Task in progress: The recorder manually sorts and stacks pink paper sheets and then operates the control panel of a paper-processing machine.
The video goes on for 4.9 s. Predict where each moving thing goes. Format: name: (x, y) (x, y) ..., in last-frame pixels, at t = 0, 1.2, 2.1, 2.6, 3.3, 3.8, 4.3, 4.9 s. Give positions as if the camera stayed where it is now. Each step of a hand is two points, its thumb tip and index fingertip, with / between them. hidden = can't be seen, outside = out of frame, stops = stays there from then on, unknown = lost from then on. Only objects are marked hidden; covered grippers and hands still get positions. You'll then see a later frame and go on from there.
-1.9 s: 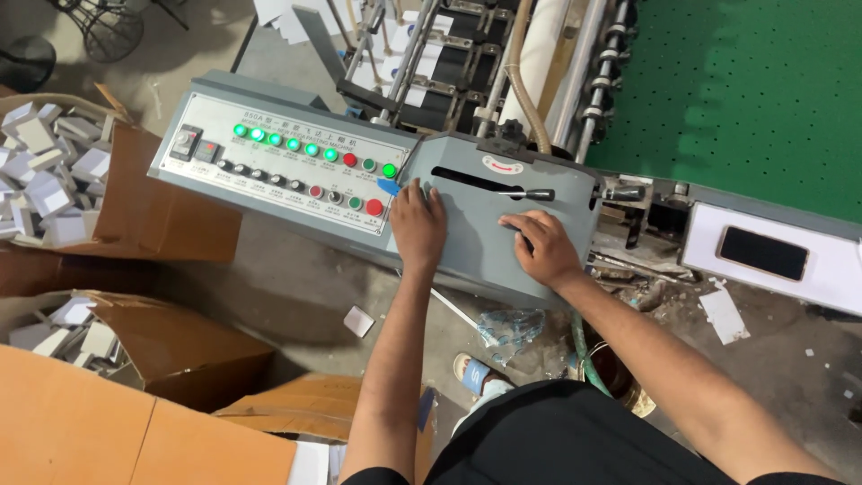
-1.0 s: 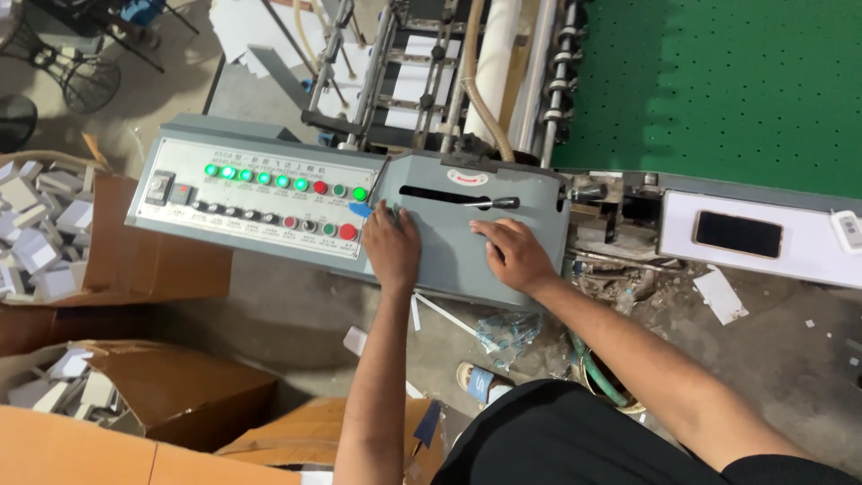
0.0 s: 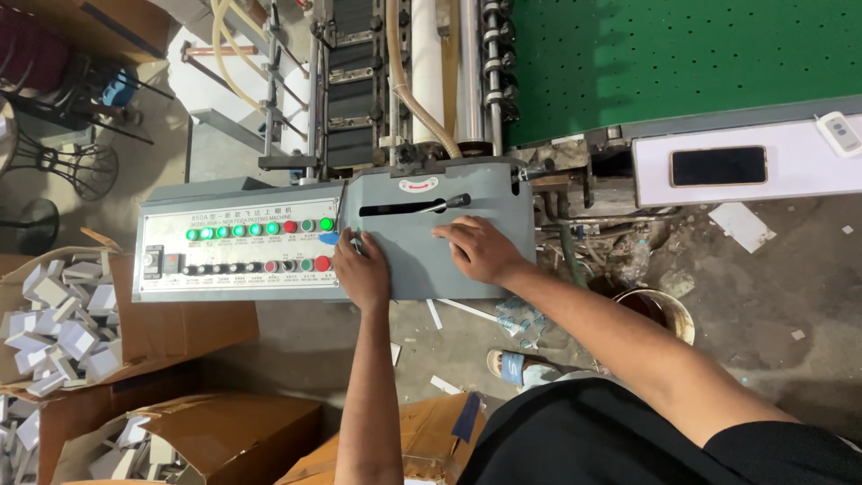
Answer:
left hand: (364, 234)/(348, 230) (433, 217)/(394, 226) (413, 217)/(375, 228) (410, 219)/(371, 232) (407, 220)/(371, 231) (403, 219)/(365, 231) (404, 215)/(363, 229) (400, 216)/(357, 233)
right hand: (453, 246)/(437, 233) (491, 245)/(481, 232) (827, 174)/(784, 169) (821, 184)/(785, 187) (817, 179)/(777, 178) (807, 178)/(776, 183) (809, 180)/(765, 178) (808, 175)/(757, 169)

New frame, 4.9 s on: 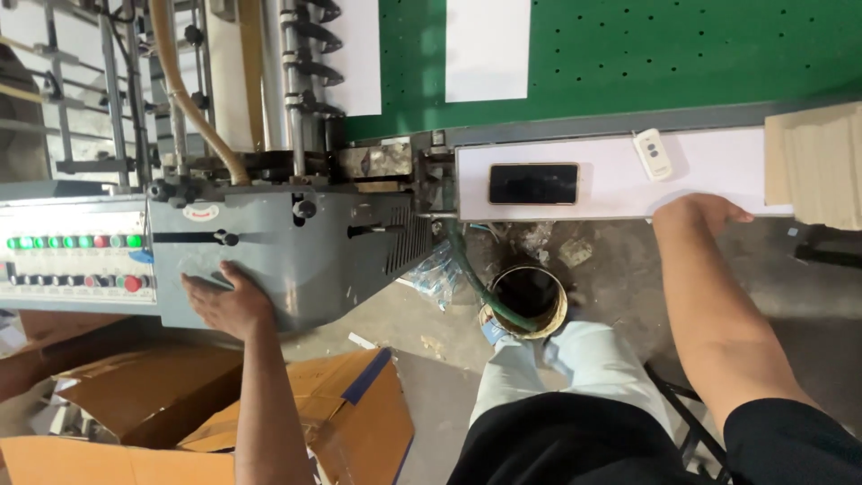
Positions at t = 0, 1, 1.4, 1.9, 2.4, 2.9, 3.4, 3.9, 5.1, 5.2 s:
stack of tan cardboard sheets: (818, 162) (818, 162) (818, 162) (850, 216) (832, 208) (782, 212) (783, 204) (844, 171) (800, 182) (800, 188)
left hand: (222, 259)/(178, 275) (703, 336)/(680, 351) (768, 225)/(716, 207) outside/(852, 129) (858, 165)/(828, 123) (773, 216)/(715, 204) unknown
right hand: (748, 224)/(701, 199) (777, 351)/(765, 354) outside outside outside outside outside outside outside outside

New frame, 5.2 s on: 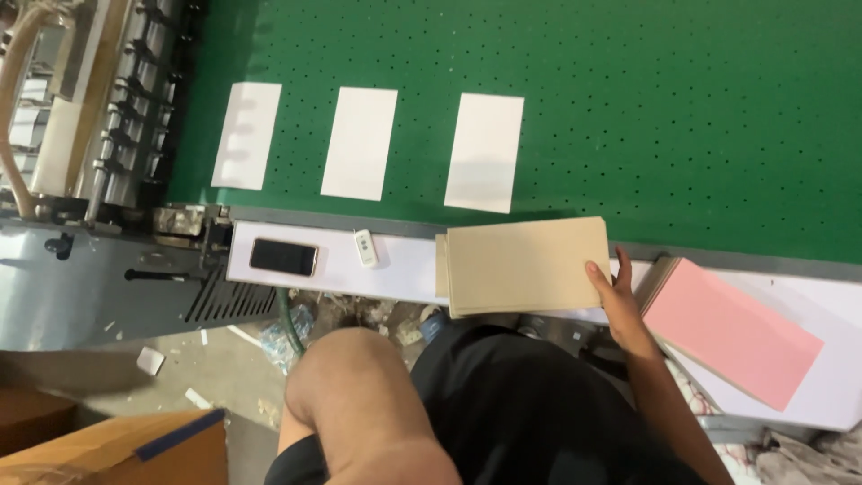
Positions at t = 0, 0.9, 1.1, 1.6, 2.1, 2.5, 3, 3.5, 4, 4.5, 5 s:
stack of tan cardboard sheets: (525, 267) (548, 259) (541, 255) (547, 271) (579, 266) (571, 265) (549, 270) stops
pink sheet with white back: (483, 152) (483, 152) (483, 152) (483, 152) (483, 152) (483, 152) (664, 141) (782, 182) (645, 240) (539, 259) (540, 254)
left hand: (329, 130)/(273, 117) (525, 288)/(412, 253) (554, 282)/(462, 237) (476, 263)/(436, 229) (494, 254)/(494, 215) (488, 255)/(487, 222) (480, 242)/(467, 210) (553, 196)/(537, 169) (505, 244)/(500, 239) (461, 264)/(453, 257) (457, 266)/(448, 257)
right hand: (590, 265)/(619, 251) (615, 262)/(628, 247) (634, 257)/(605, 246) (621, 281)/(603, 269) (590, 320)/(627, 266) (593, 296)/(630, 257) (626, 217)/(639, 182) (722, 228)/(733, 233) (708, 255)/(707, 249) (591, 270)/(600, 263) (590, 267)/(600, 258)

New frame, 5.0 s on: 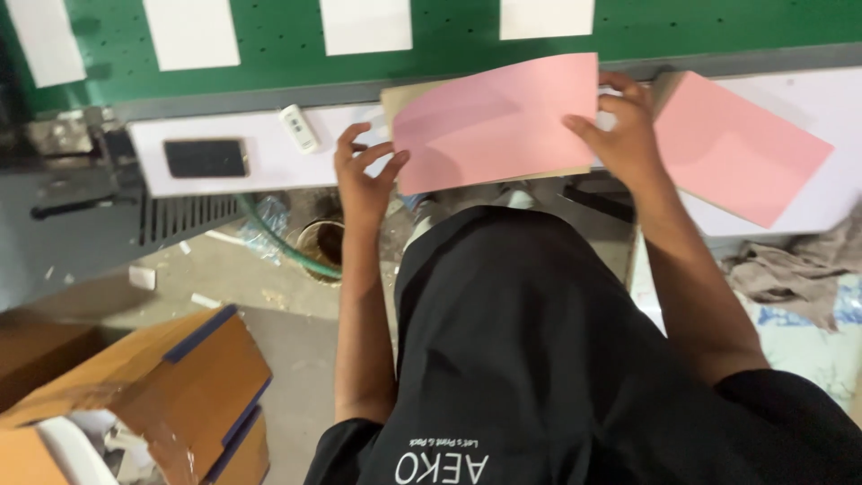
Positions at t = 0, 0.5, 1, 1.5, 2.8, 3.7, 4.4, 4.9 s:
pink sheet with white back: (496, 124) (517, 114) (548, 107) (579, 88) (742, 164) stops
pink sheet with white back: (366, 26) (366, 26) (366, 26) (366, 26) outside (615, 66) (499, 133) (500, 135)
left hand: (406, 156)/(393, 147) (402, 156)/(395, 144) (417, 167)/(399, 120) (446, 152)/(397, 106) (474, 139)/(467, 102) (481, 107)/(484, 89) (410, 158)/(401, 151) (408, 158)/(398, 150)
right hand: (566, 122)/(578, 107) (559, 129)/(571, 115) (546, 129)/(612, 70) (548, 133)/(631, 74) (595, 46)/(562, 14) (661, 103)/(660, 98) (576, 150)/(594, 152) (580, 154)/(599, 152)

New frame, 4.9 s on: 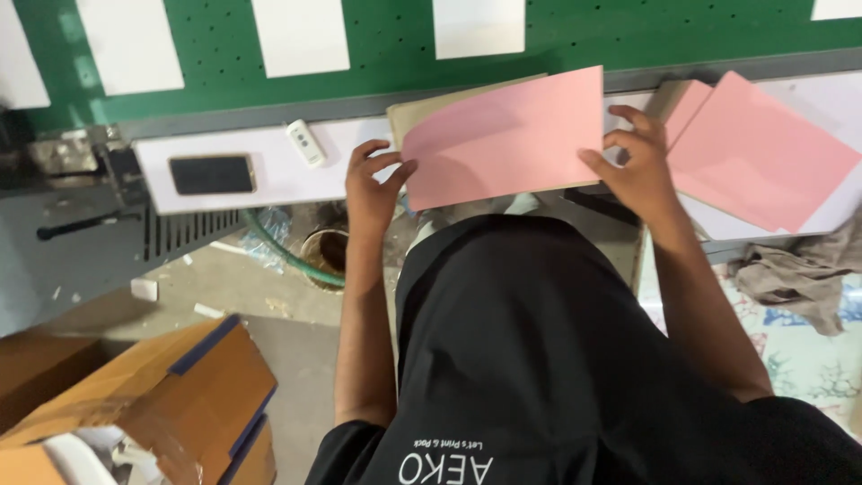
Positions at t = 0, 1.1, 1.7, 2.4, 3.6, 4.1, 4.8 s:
pink sheet with white back: (505, 140) (505, 136) (545, 129) (633, 116) (758, 208) stops
pink sheet with white back: (480, 28) (480, 28) (480, 28) (480, 28) outside (735, 104) (680, 138)
left hand: (412, 165)/(402, 157) (430, 170)/(399, 120) (473, 169)/(436, 121) (407, 139)/(377, 109) (438, 139)/(411, 106) (533, 107)/(528, 78) (539, 145)/(537, 131)
right hand: (584, 156)/(603, 154) (532, 132)/(616, 68) (554, 138)/(627, 81) (644, 111)/(690, 71) outside (801, 120)/(781, 90) (788, 159)/(748, 159)

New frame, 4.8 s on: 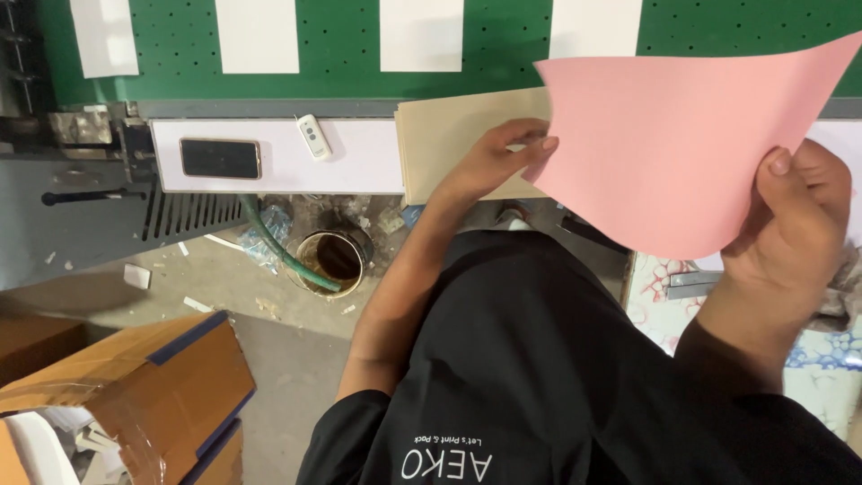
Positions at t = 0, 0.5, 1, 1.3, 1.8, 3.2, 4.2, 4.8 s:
pink sheet with white back: (680, 145) (515, 126) (510, 129) (506, 134) (506, 136) (761, 199) stops
pink sheet with white back: (422, 35) (422, 35) (422, 35) (422, 35) (422, 35) (422, 35) (705, 74) (529, 134)
left hand: (547, 145)/(545, 133) (426, 154)/(416, 152) (422, 157)/(411, 153) (423, 161)/(409, 155) (425, 162)/(408, 152) (485, 144)/(465, 108) (524, 83)/(525, 58) (433, 147)/(424, 144)
right hand: (780, 162)/(743, 163) (589, 119)/(594, 116) (576, 126)/(589, 126) (571, 133)/(587, 130) (567, 139)/(585, 128) (744, 135)/(827, 121) (699, 120)/(707, 99) (601, 133)/(607, 126)

